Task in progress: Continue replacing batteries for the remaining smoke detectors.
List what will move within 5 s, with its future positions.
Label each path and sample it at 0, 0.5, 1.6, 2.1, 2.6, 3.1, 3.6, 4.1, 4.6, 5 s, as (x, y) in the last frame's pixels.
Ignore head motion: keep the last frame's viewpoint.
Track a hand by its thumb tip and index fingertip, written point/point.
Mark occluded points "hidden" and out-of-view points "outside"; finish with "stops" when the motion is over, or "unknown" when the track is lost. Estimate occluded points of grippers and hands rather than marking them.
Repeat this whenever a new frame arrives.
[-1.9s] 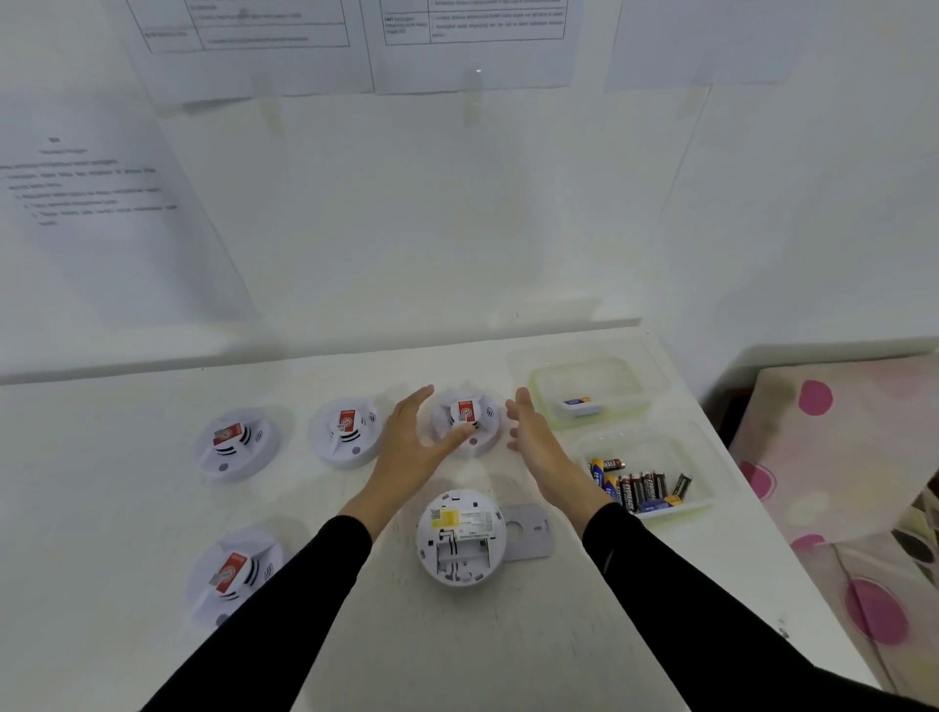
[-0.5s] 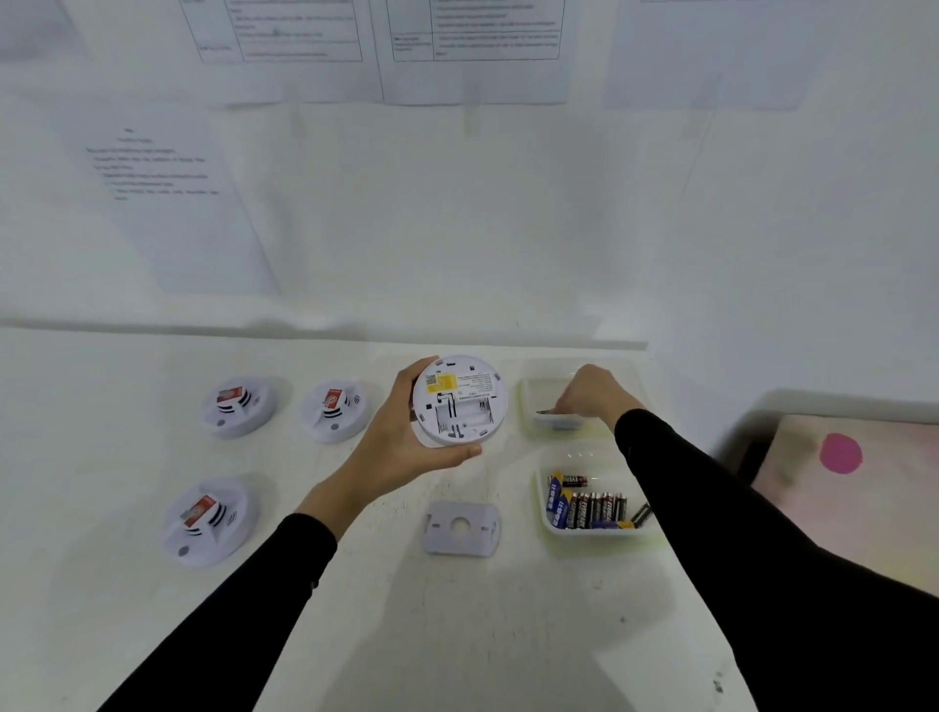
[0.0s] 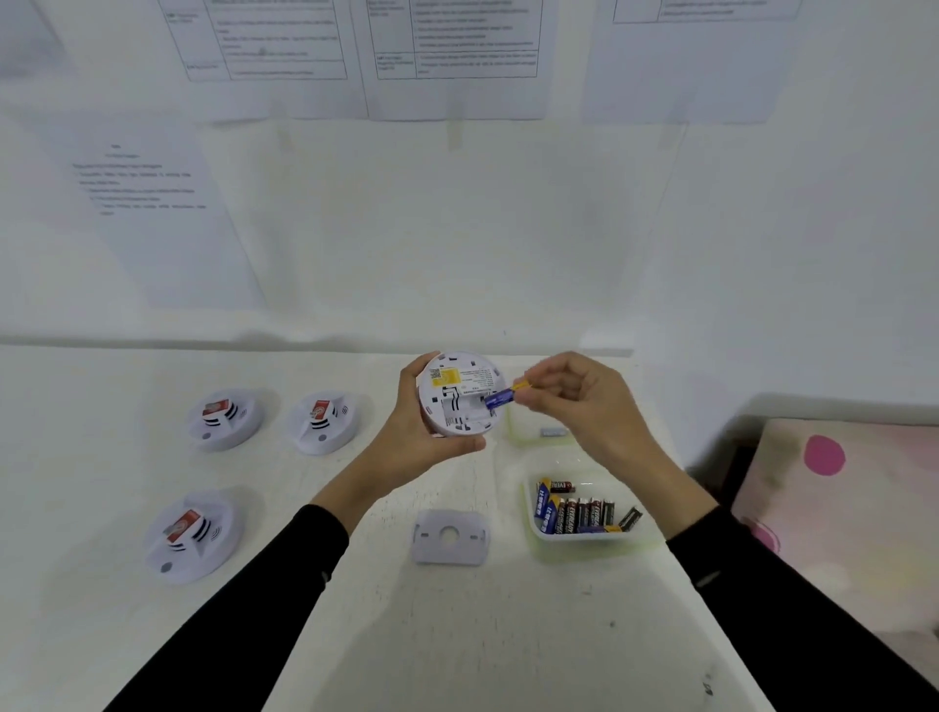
round white smoke detector: (461, 393) (461, 383) (458, 378) (458, 382) (480, 397) (473, 392) (477, 393) (435, 391) (416, 403) (419, 384)
blue and yellow AA battery: (506, 395) (470, 402) (465, 398) (466, 402) (482, 419) (478, 410) (482, 411) (436, 413) (419, 430) (429, 407)
blue and yellow AA battery: (555, 432) hidden hidden (544, 346) (489, 400) (477, 400) (481, 400) (436, 401) (419, 415) (428, 394)
white plastic cover plate: (450, 537) (450, 537) (450, 537) (450, 537) (450, 537) (450, 537) (450, 537) (450, 537) (439, 524) (468, 381)
left hand: (477, 448)/(447, 360) (479, 437)/(447, 348) (472, 430)/(447, 345) (475, 434)/(445, 340) (489, 446)/(477, 354) (484, 427)/(468, 348) (466, 395)/(467, 348) (413, 381)/(423, 348) (371, 393)/(398, 366) (386, 375)/(401, 352)
right hand: (519, 396)/(524, 382) (490, 400)/(492, 390) (545, 415)/(578, 410) (549, 350)/(542, 335) (485, 389)/(475, 377) (509, 362)/(498, 337) (512, 383)/(499, 361) (461, 488)/(442, 463) (431, 555)/(423, 492) (448, 398)/(480, 343)

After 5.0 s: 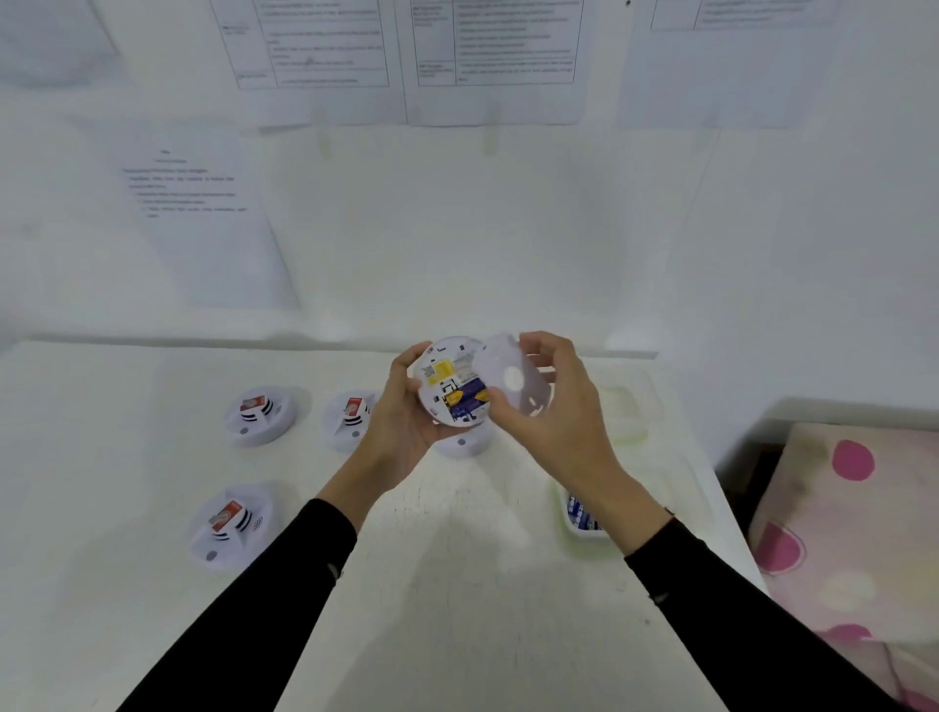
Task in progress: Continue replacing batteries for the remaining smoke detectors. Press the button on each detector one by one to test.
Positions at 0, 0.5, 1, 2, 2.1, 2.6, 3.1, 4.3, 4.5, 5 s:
round white smoke detector: (455, 382) (475, 364) (474, 357) (467, 363) (466, 361) (463, 370) (440, 482) (397, 505) (387, 509) (381, 509)
white plastic cover plate: (512, 377) (483, 366) (483, 354) (474, 359) (474, 357) (474, 367) hidden hidden hidden hidden
left hand: (426, 372)/(440, 350) (438, 351)/(478, 342) (433, 344)/(469, 331) (436, 337)/(466, 320) (435, 337)/(465, 319) (442, 350)/(465, 330) (464, 526)/(435, 437) (366, 503)/(367, 488) (354, 504)/(352, 484) (351, 509)/(354, 483)
right hand: (491, 394)/(522, 340) (460, 390)/(495, 331) (467, 381)/(503, 322) (453, 383)/(480, 330) (450, 383)/(481, 331) (459, 374)/(486, 344) (501, 463)/(468, 471) (392, 525)/(430, 477) (381, 538)/(418, 480) (378, 539)/(408, 475)

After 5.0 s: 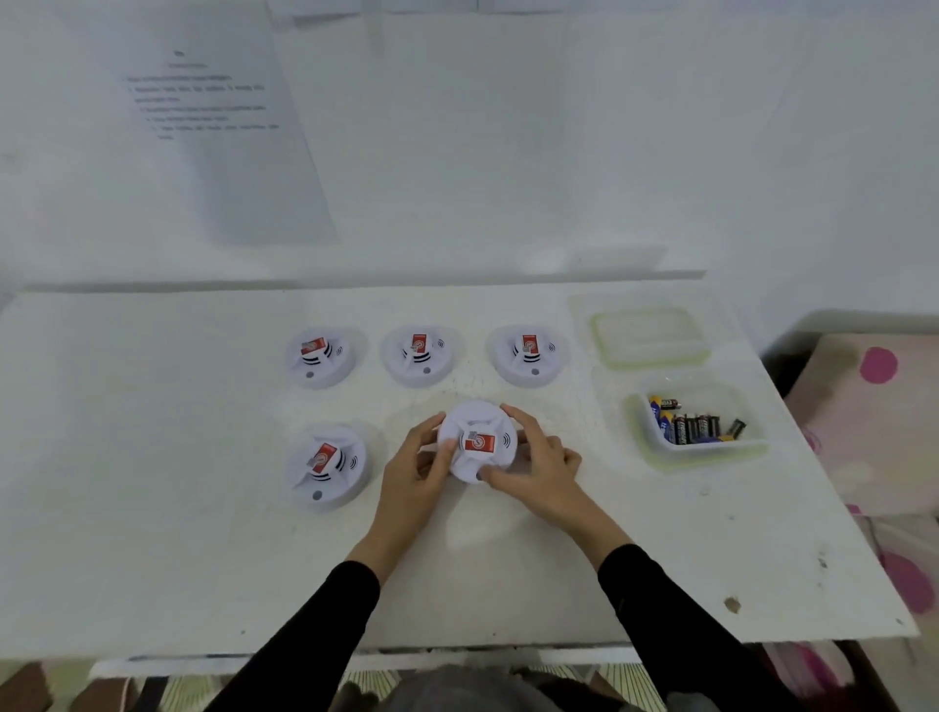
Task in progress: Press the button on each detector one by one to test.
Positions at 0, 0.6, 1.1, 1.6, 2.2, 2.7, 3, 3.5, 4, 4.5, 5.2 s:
right hand: (482, 468)/(501, 407) (481, 468)/(502, 406) (483, 467)/(504, 406) (482, 468)/(503, 406) (509, 449)/(506, 405) stops

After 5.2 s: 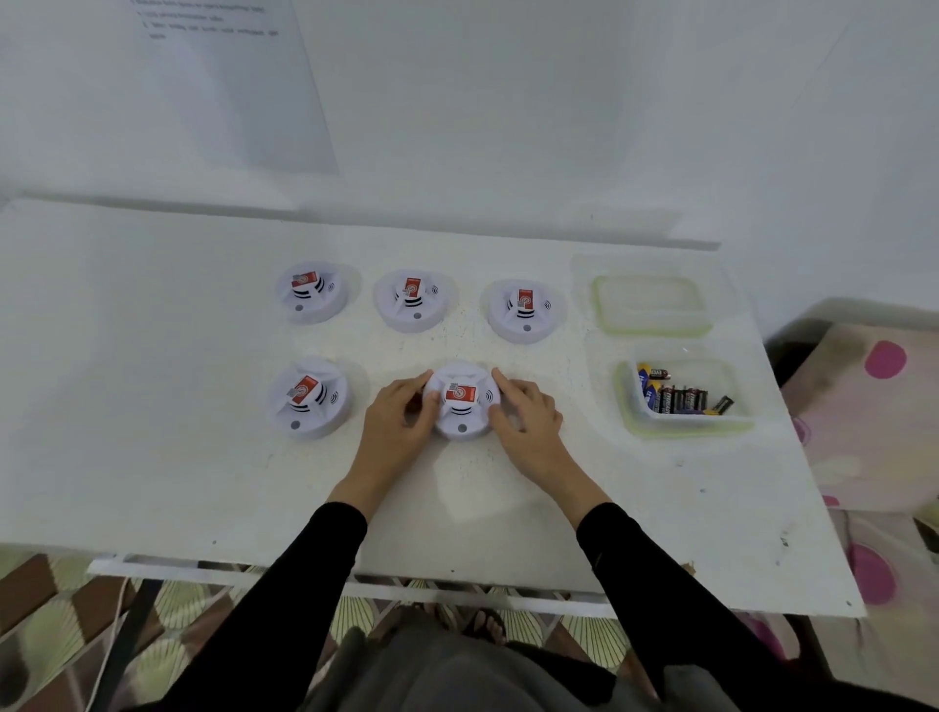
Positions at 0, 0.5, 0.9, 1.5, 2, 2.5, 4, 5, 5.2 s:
left hand: (435, 394)/(436, 377) (368, 376)/(381, 356) (278, 386)/(283, 371) (287, 390)/(289, 359) stops
right hand: (492, 402)/(493, 367) (464, 371)/(448, 346) (322, 405)/(362, 380) (305, 409)/(341, 356) (314, 412)/(348, 362) (314, 413)/(352, 363) (335, 402)/(339, 368) stops

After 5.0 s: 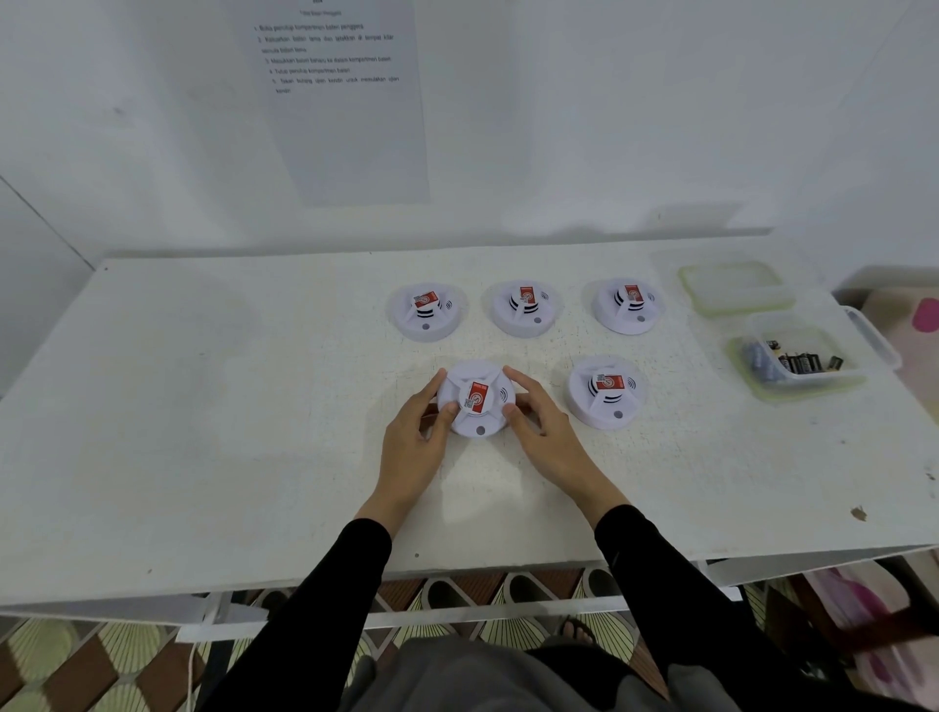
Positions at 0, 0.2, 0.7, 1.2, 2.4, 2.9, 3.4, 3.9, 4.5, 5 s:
round white smoke detector: (427, 310) (427, 310) (427, 310) (427, 310) (426, 304) (420, 288) stops
left hand: (450, 403)/(439, 369) (451, 402)/(440, 370) (451, 403)/(439, 371) (452, 403)/(440, 371) (389, 307)/(380, 304) (395, 301)/(391, 285) stops
right hand: (504, 404)/(502, 371) (504, 404)/(502, 371) (504, 404)/(501, 370) (503, 405)/(501, 370) (431, 321)/(451, 323) (426, 314)/(446, 281) stops

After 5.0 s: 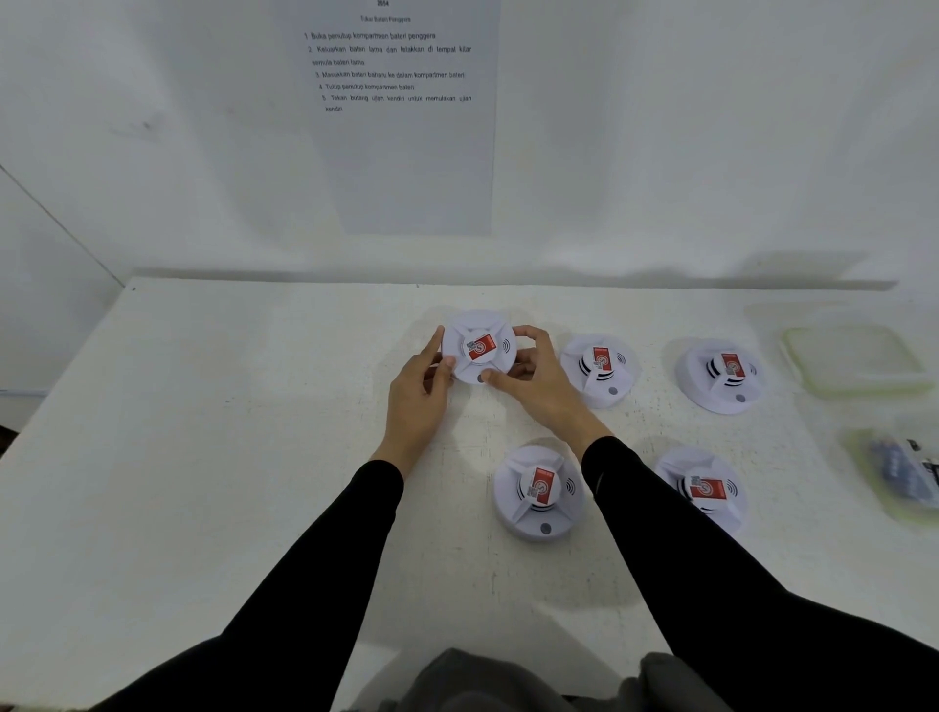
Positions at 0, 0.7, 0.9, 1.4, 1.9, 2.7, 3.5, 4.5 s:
right hand: (481, 373)/(510, 332) (482, 375)/(511, 334) (484, 372)/(507, 334) (506, 355)/(510, 334) (505, 354)/(510, 333) (506, 357)/(510, 334) (504, 357)/(508, 333) (511, 366)/(512, 339)

